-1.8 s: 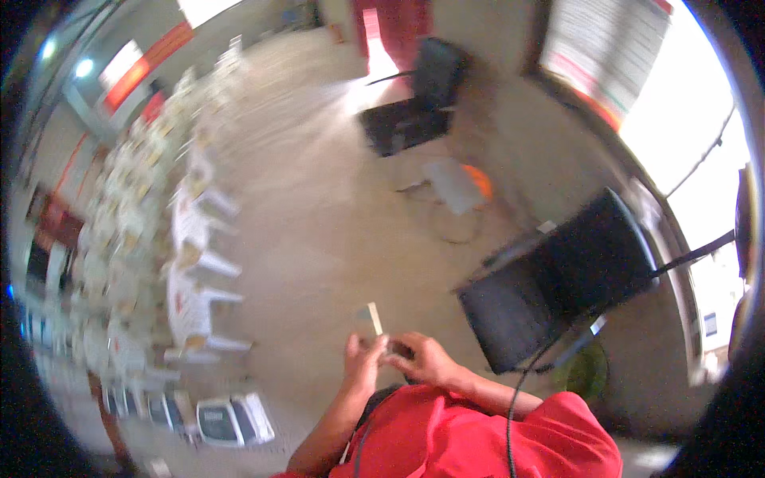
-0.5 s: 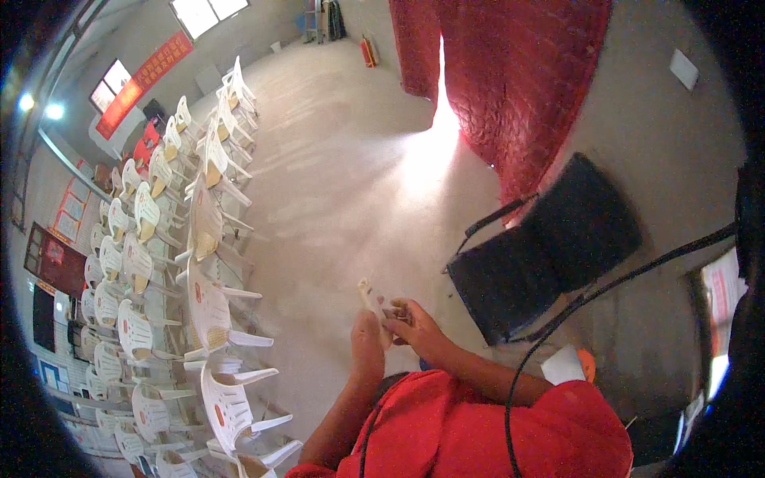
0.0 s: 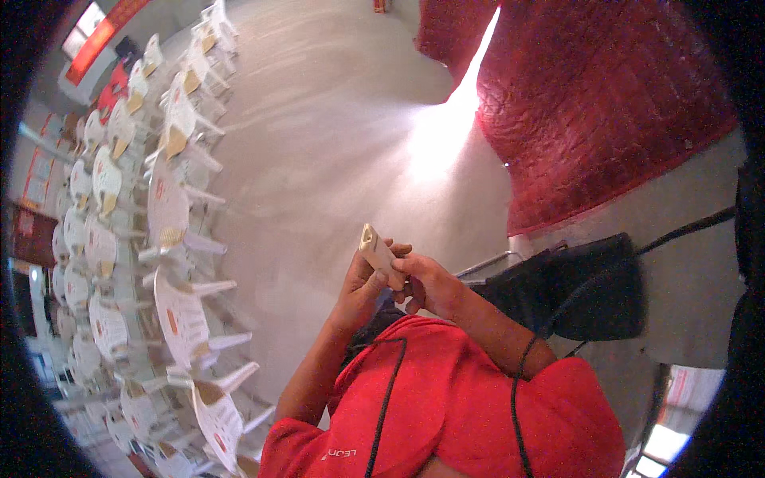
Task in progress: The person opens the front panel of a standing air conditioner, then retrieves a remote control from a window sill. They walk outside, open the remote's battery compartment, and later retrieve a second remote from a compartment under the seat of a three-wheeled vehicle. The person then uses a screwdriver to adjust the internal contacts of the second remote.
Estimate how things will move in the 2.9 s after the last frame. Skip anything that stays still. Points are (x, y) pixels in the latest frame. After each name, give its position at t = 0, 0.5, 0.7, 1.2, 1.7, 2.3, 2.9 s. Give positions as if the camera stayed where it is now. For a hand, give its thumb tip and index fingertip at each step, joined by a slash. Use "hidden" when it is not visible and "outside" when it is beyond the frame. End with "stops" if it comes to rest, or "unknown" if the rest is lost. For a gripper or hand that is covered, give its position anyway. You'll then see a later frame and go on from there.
white remote control: (381, 257) (303, 133) outside outside outside outside outside
red quilted door curtain: (454, 36) (454, 36) (454, 36) (454, 36) (454, 36) outside hidden
red quilted door curtain: (592, 102) (592, 102) (592, 102) (592, 102) (592, 102) (422, 6) outside
left hand: (375, 285)/(379, 258) (294, 130)/(306, 116) outside outside outside outside outside
right hand: (400, 277)/(385, 280) (301, 131)/(299, 126) outside outside outside outside outside

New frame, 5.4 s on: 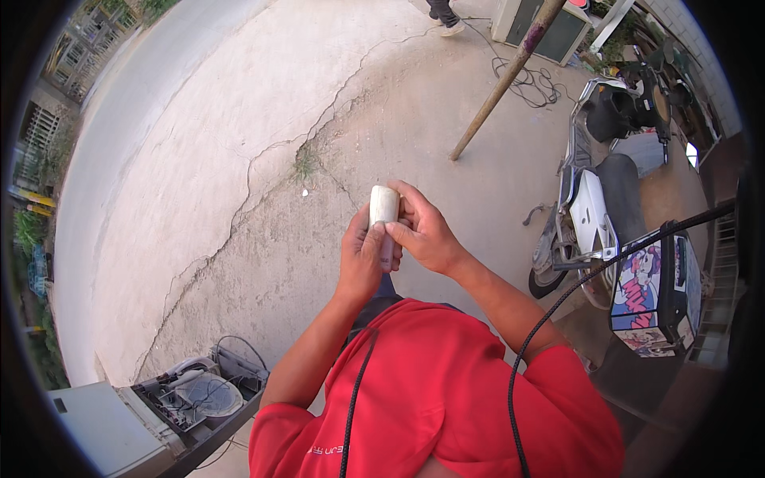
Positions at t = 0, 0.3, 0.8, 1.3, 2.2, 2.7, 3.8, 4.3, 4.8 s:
white remote control: (384, 225) (370, 184) (381, 154) (396, 148) (429, 110) (434, 112) (472, 126) (459, 133) (454, 140)
white battery cover: (384, 204) (372, 163) (388, 134) (401, 135) (452, 96) hidden hidden hidden hidden
pair of small batteries: hidden hidden hidden hidden (435, 98) (440, 101) (479, 131) (466, 120) (472, 122)
left hand: (369, 208)/(375, 189) (365, 171)/(377, 159) (367, 152)/(387, 131) (390, 155)/(405, 135) (422, 108)/(442, 110) (426, 106)/(436, 106) (464, 139)/(468, 115) (453, 130)/(462, 128) (450, 135)/(461, 137)
right hand: (382, 210)/(382, 175) (373, 172)/(377, 144) (381, 142)/(385, 112) (402, 161)/(398, 116) (459, 102)/(454, 100) (451, 99)/(445, 100) (486, 127)/(465, 112) (475, 128)/(475, 117) (469, 145)/(467, 132)

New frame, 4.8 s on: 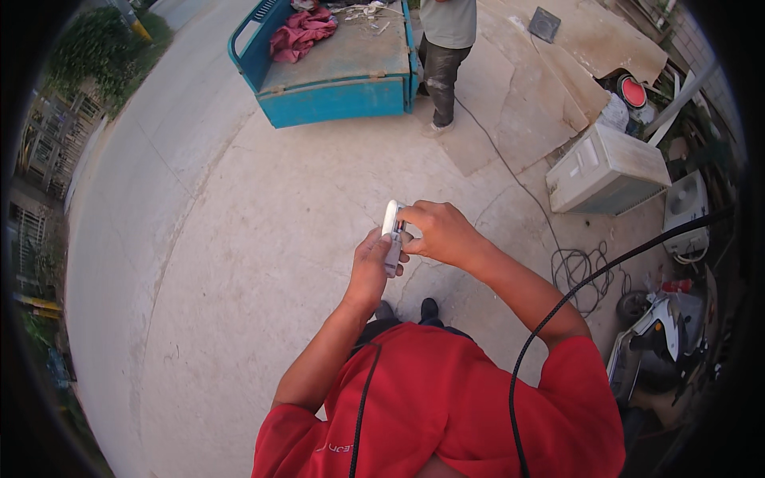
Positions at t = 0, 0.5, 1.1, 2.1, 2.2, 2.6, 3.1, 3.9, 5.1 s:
white remote control: (392, 237) (392, 232) (399, 237) (411, 240) (409, 238) (403, 236) (385, 253) (388, 166) (511, 72)
white battery cover: hidden hidden (427, 205) (416, 219) (415, 217) (410, 217) (393, 236) (396, 155) hidden
pair of small batteries: (410, 212) (418, 211) hidden hidden hidden hidden hidden hidden (552, 115)
left hand: (385, 234)/(401, 229) (380, 231)/(397, 224) (381, 230)/(402, 224) (413, 235)/(419, 234) (413, 235)/(419, 234) (408, 239)/(416, 240) (383, 249)/(394, 252) (397, 144)/(405, 151) (513, 62)/(515, 67)
right hand: (409, 240)/(405, 224) (417, 223)/(419, 217) (434, 199)/(437, 212) (424, 219)/(430, 207) (422, 222)/(428, 208) (421, 223)/(422, 224) (403, 226)/(409, 238) (436, 150)/(423, 166) (550, 107)/(545, 109)

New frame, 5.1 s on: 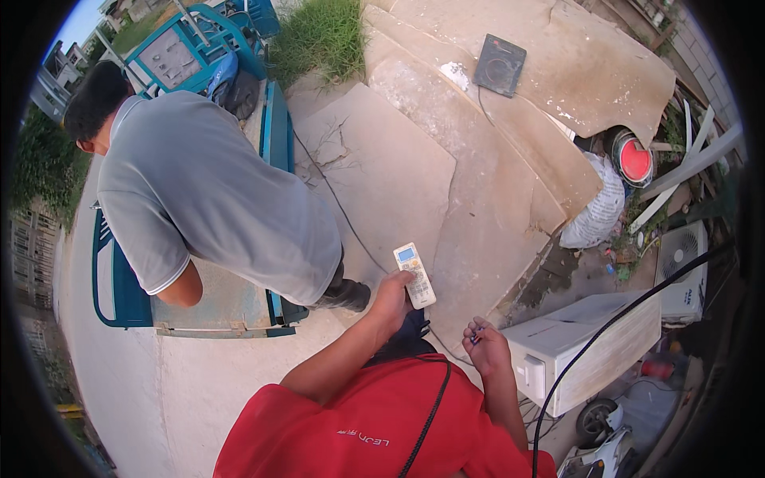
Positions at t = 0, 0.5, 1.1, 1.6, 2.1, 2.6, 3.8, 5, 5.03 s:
white remote control: (415, 275) (383, 179) (287, 244) (216, 229) (216, 283) (180, 241) (141, 270) stops
pair of small batteries: (476, 335) (508, 248) (440, 165) (403, 140) hidden hidden hidden hidden hidden
left hand: (413, 274)/(422, 266) (406, 218)/(413, 210) (318, 256)/(317, 249) (288, 259)/(288, 248) (286, 297)/(286, 297) (246, 254)/(252, 255) (255, 240)/(250, 234) (213, 357)/(213, 361) (215, 358)/(215, 361)
right hand: (475, 324)/(471, 315) (505, 235)/(498, 234) (436, 152)/(441, 160) (393, 128)/(396, 138) (240, 110)/(261, 109) (198, 105)/(198, 75) (195, 120)/(193, 88) (182, 116)/(181, 85) (181, 114)/(180, 84)

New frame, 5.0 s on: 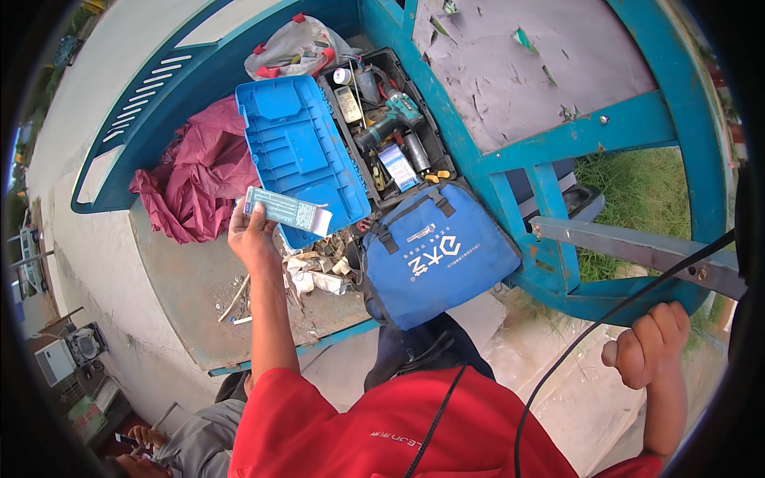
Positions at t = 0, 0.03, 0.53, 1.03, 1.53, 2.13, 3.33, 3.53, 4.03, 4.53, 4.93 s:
pair of small batteries: hidden hidden hidden hidden hidden hidden hidden hidden (445, 282) (294, 289) hidden
small printed cardboard box: (288, 212) (283, 212) (269, 197) hidden hidden hidden hidden hidden hidden hidden hidden
blue tool bag: (439, 255) (439, 255) (439, 255) (439, 255) (440, 248) (446, 248) (446, 287) stops
left hand: (261, 200)/(253, 192) (260, 202)/(254, 193) (247, 206)/(255, 201) (351, 251)/(325, 241) (395, 264)/(373, 257) (424, 283)/(430, 267) (380, 255)/(382, 247) (413, 255)/(437, 257) (421, 260)/(451, 257) (283, 259)/(289, 248) (289, 302)/(289, 284)
right hand: (608, 330)/(634, 341) (611, 327)/(635, 339) (627, 288)/(640, 308) (597, 286)/(621, 302) (598, 280)/(621, 299) (614, 264)/(634, 275) (574, 192)/(601, 217) (456, 282)/(482, 279) (444, 295)/(449, 280) (501, 243)/(502, 242) (483, 172)/(488, 159)

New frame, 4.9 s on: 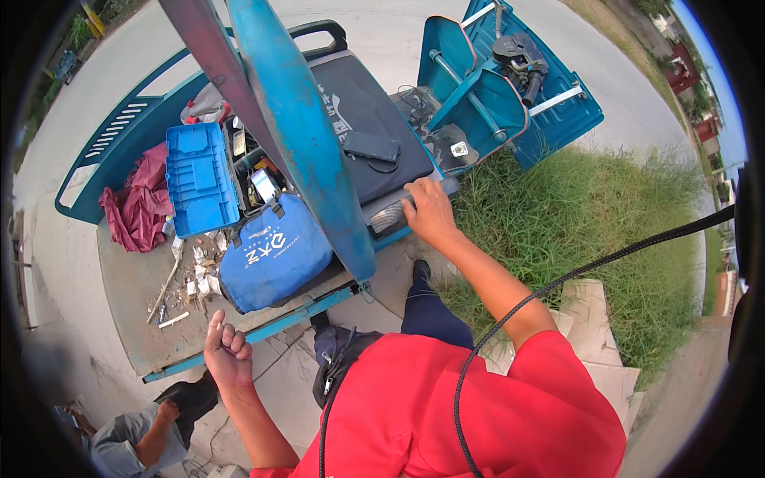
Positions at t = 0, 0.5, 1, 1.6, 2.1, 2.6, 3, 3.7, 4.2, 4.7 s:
dark power bank with cable loop: (371, 147) (349, 173) (335, 196) (389, 316) (294, 441) (300, 433) (348, 398) (335, 405) (383, 335) (408, 329)
black seat cushion with white lettering: (359, 125) (359, 125) (359, 125) (359, 125) (313, 168) (305, 180) (314, 160) (289, 168) (447, 115) (447, 132)
left hand: (219, 328)/(221, 312) (313, 416)/(314, 403) (356, 372)/(364, 363) (393, 350)/(372, 337) (294, 449)/(285, 442) (304, 434)/(285, 428) (353, 414)/(340, 404) (339, 417)/(315, 410) (381, 354)/(366, 348) (395, 336)/(390, 340)
right hand: (409, 208)/(413, 194) (365, 197)/(370, 164) (336, 220)/(350, 203) (415, 338)/(400, 321) (328, 237)/(330, 248) (331, 229)/(320, 259) (349, 206)/(364, 216) (333, 206)/(347, 204) (499, 157)/(497, 155) (478, 171)/(486, 167)

